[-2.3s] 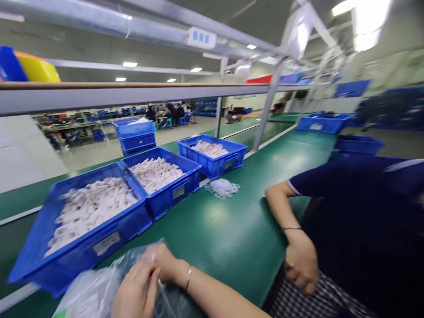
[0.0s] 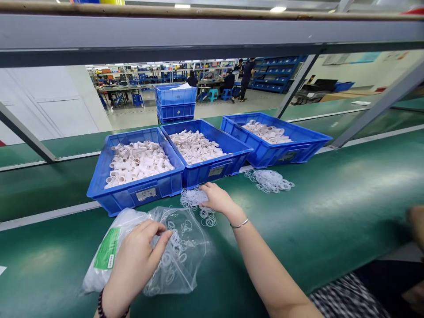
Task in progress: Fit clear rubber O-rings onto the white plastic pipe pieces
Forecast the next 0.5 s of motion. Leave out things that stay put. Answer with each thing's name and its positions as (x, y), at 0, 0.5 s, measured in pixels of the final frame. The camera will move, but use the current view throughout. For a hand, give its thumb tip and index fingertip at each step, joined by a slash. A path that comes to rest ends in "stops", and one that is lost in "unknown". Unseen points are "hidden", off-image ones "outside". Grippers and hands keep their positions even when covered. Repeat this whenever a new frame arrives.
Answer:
right hand: (202, 205)/(199, 191) (198, 202)/(198, 203)

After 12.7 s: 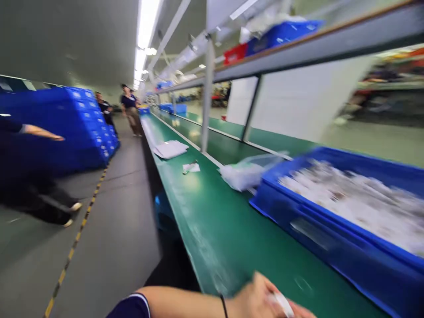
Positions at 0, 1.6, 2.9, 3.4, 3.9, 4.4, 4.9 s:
white plastic pipe piece: (282, 306) (272, 308) hidden hidden hidden (264, 295) (281, 284)
handful of white pipe pieces: hidden hidden hidden hidden hidden (329, 276) (350, 295)
left hand: (279, 308)/(279, 290) (276, 294)/(277, 305) unknown
right hand: (273, 295)/(272, 288) (290, 315)/(284, 313) outside unknown

